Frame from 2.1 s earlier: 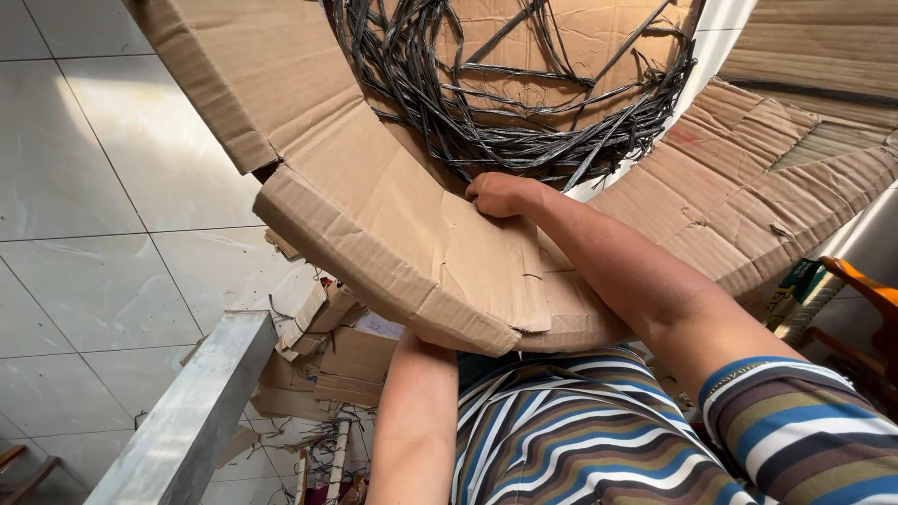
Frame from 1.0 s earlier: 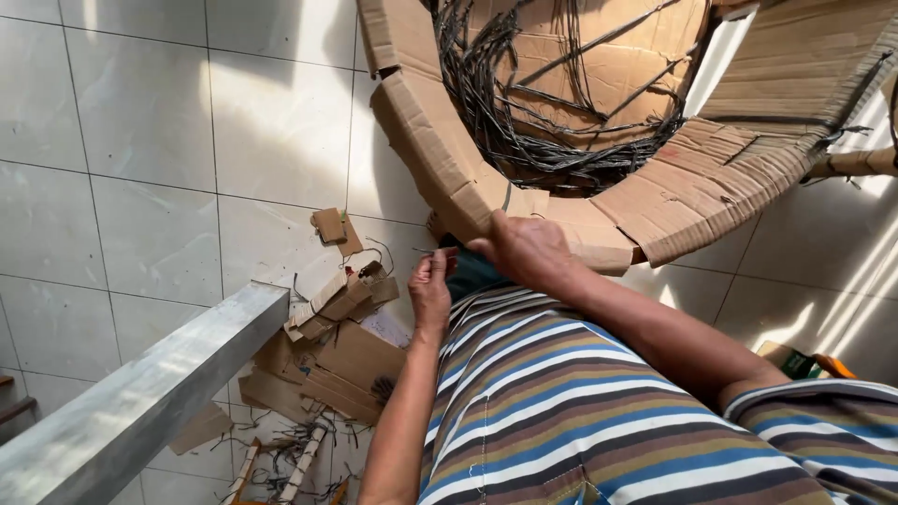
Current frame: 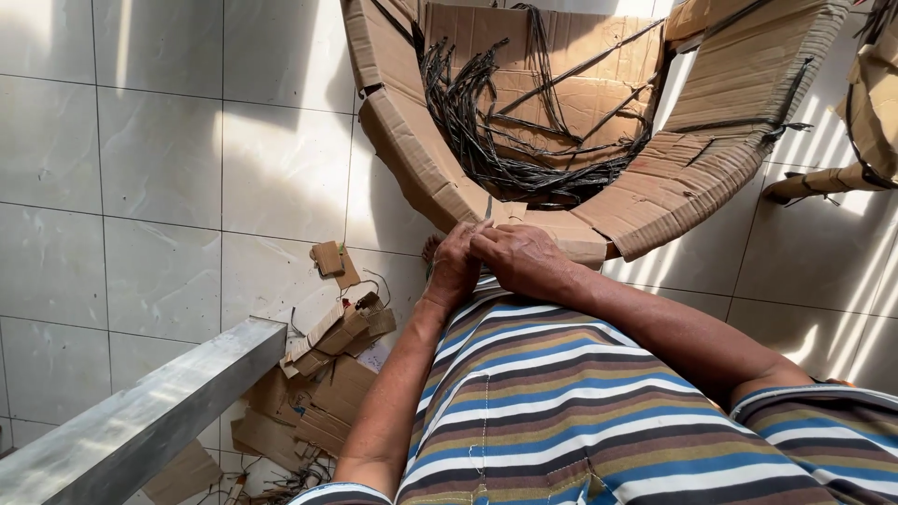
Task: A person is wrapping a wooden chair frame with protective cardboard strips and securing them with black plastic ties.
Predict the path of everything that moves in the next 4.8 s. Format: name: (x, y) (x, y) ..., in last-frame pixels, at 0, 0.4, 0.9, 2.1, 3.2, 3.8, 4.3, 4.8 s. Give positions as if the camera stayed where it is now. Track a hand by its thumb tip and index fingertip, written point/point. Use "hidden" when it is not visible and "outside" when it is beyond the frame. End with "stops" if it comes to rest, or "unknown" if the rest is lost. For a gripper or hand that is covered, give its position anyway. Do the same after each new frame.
black plastic tie: (488, 210) (482, 221) (486, 226) (485, 217) (478, 219) (476, 239) (485, 232) (483, 235)
left hand: (485, 238)/(495, 218) (475, 223)/(489, 224) (481, 221)/(489, 216) (468, 223)/(468, 228) (468, 213)/(475, 219) (460, 226)/(459, 218) (487, 240)/(479, 233) (481, 239)/(486, 248)
right hand: (481, 251)/(482, 249) (489, 225)/(476, 204) (495, 210)/(491, 213) (508, 195)/(502, 200) (485, 228)/(477, 214) (488, 246)/(491, 238) (486, 232)/(489, 234) (485, 231)/(488, 234)

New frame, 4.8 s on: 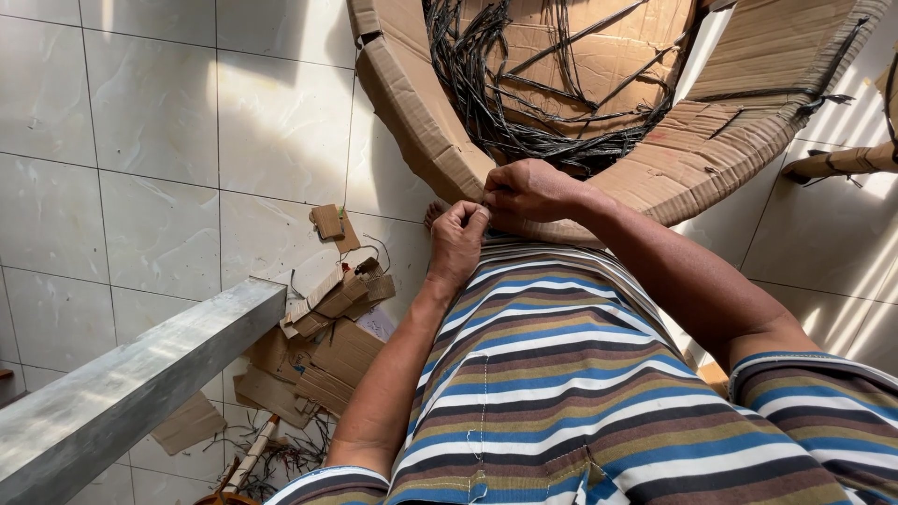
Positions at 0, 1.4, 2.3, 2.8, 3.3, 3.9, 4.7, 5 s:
black plastic tie: (485, 205) (497, 193) (478, 188) (480, 191) (489, 187) (492, 191) stops
left hand: (483, 210)/(488, 218) (501, 194)/(502, 192) (474, 191)/(469, 176) (481, 203)/(466, 176) (481, 199)/(482, 197) (489, 204)/(484, 204) (453, 197)/(426, 192) (467, 185)/(434, 184)
right hand: (488, 201)/(491, 204) (497, 184)/(499, 187) (487, 196)/(488, 189) (494, 198)/(489, 192) (492, 194)/(492, 194) (490, 193)/(493, 197) (538, 241)/(542, 192) (549, 231)/(555, 212)

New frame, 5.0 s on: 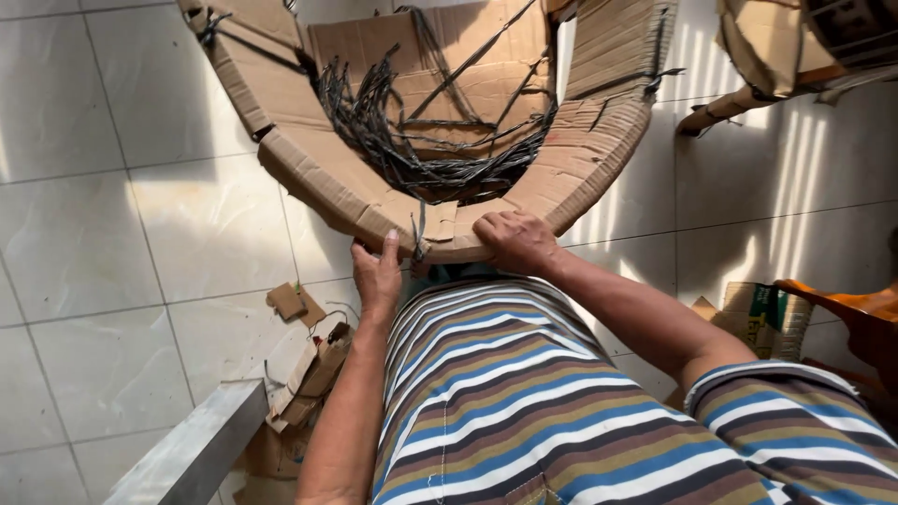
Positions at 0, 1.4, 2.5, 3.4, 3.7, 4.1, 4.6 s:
black plastic tie: hidden hidden hidden (497, 140) (523, 118) (615, 151) (616, 205)
left hand: (393, 233)/(365, 240) (536, 216)/(534, 236) (485, 226)/(468, 250) (474, 222)/(468, 249) (480, 226)/(471, 252) (558, 175)/(522, 213) (525, 235)/(546, 223)
right hand: (483, 250)/(482, 232) (584, 207)/(568, 183) (605, 171)/(575, 172) (513, 137)/(505, 140) (526, 120)/(506, 132) (651, 143)/(615, 158) (649, 182)/(643, 196)

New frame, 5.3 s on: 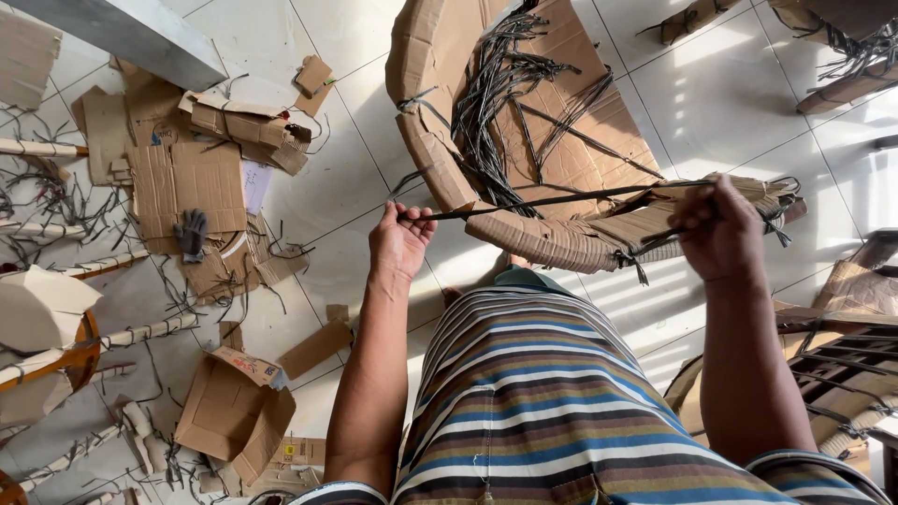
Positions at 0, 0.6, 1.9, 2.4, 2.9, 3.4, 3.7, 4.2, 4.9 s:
black plastic tie: (547, 201) (599, 196) (542, 150) (509, 208) (553, 200) (584, 197) (562, 212) (551, 217) (554, 235)
left hand: (389, 203)/(403, 208) (362, 208)/(381, 206) (436, 238)/(448, 239) (479, 252)/(484, 260) (494, 288)/(491, 304) (532, 304)/(521, 324) (555, 230)/(559, 239) (555, 233)/(552, 245) (542, 228)/(547, 242)
right hand: (720, 173)/(708, 197) (835, 167)/(826, 183) (566, 149)/(566, 154) (516, 211)/(509, 217) (552, 190)/(555, 203) (604, 202)/(607, 210) (576, 231)/(579, 231) (574, 181)/(561, 189) (566, 221)/(567, 221)

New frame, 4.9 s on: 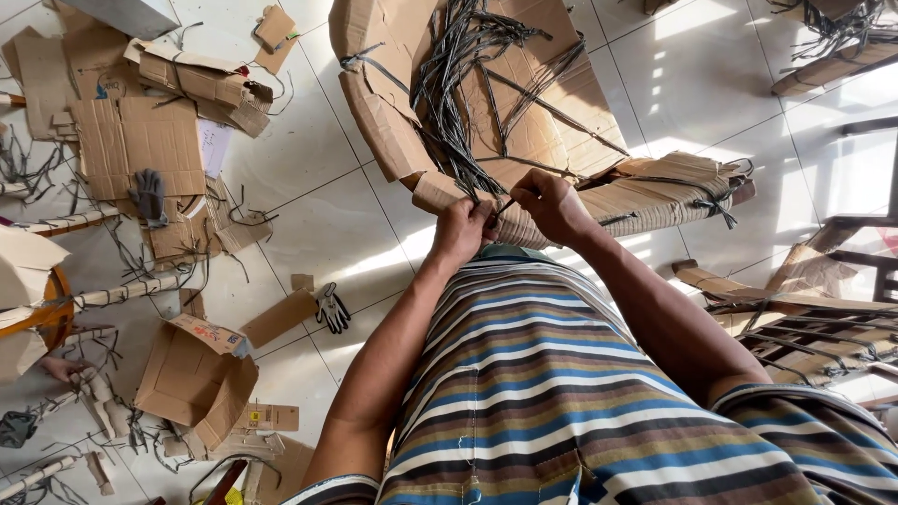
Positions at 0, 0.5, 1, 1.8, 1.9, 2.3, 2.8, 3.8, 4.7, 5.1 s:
black plastic tie: (501, 209) (485, 206) (484, 217) (489, 220) (491, 219) (496, 215) (498, 218) (490, 226) (487, 214) (477, 213)
left hand: (489, 202)/(494, 216) (480, 192)/(487, 206) (462, 192)/(455, 191) (480, 250)/(478, 250) (478, 257)/(475, 260) (480, 249)/(486, 263) (470, 248)/(481, 238) (485, 247)/(483, 257) (497, 217)/(494, 216) (493, 213)/(490, 226)
right hand: (514, 195)/(516, 195) (491, 221)/(484, 190) (494, 215)/(500, 222) (497, 197)/(503, 199) (501, 194)/(512, 191) (509, 188)/(514, 195) (509, 196)/(512, 205) (493, 197)/(502, 205) (487, 199)/(495, 204) (489, 209)/(478, 205)

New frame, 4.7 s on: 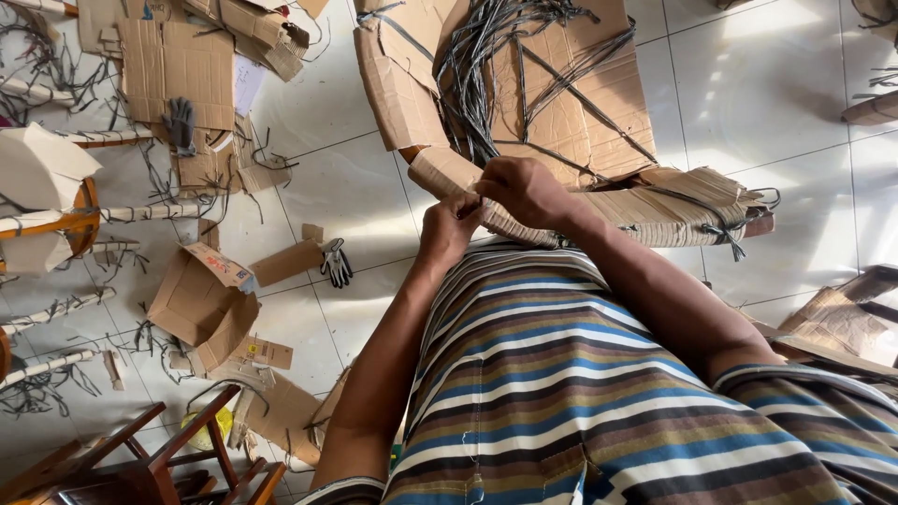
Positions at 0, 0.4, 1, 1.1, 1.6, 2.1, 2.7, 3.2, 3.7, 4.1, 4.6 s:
black plastic tie: (477, 201) (468, 197) (468, 197) (465, 194) (464, 194) (468, 191) (468, 204) (470, 201) (471, 203) (486, 210) (495, 195)
left hand: (488, 206)/(486, 203) (485, 200)/(480, 212) (479, 194)/(481, 210) (478, 192)/(479, 210) (473, 190)/(471, 205) (475, 221)/(461, 188) (471, 215)/(464, 193) (473, 216)/(474, 212) (476, 212)/(472, 216) (472, 232)/(470, 230) (441, 147)/(411, 149)
right hand: (477, 186)/(485, 192) (479, 195)/(469, 190) (489, 200)/(490, 196) (478, 209)/(481, 197) (481, 206)/(481, 200) (477, 201)/(481, 197) (475, 213)/(472, 208) (479, 207)/(480, 208) (480, 210)/(482, 210) (496, 192)/(503, 194) (536, 197)/(535, 198)

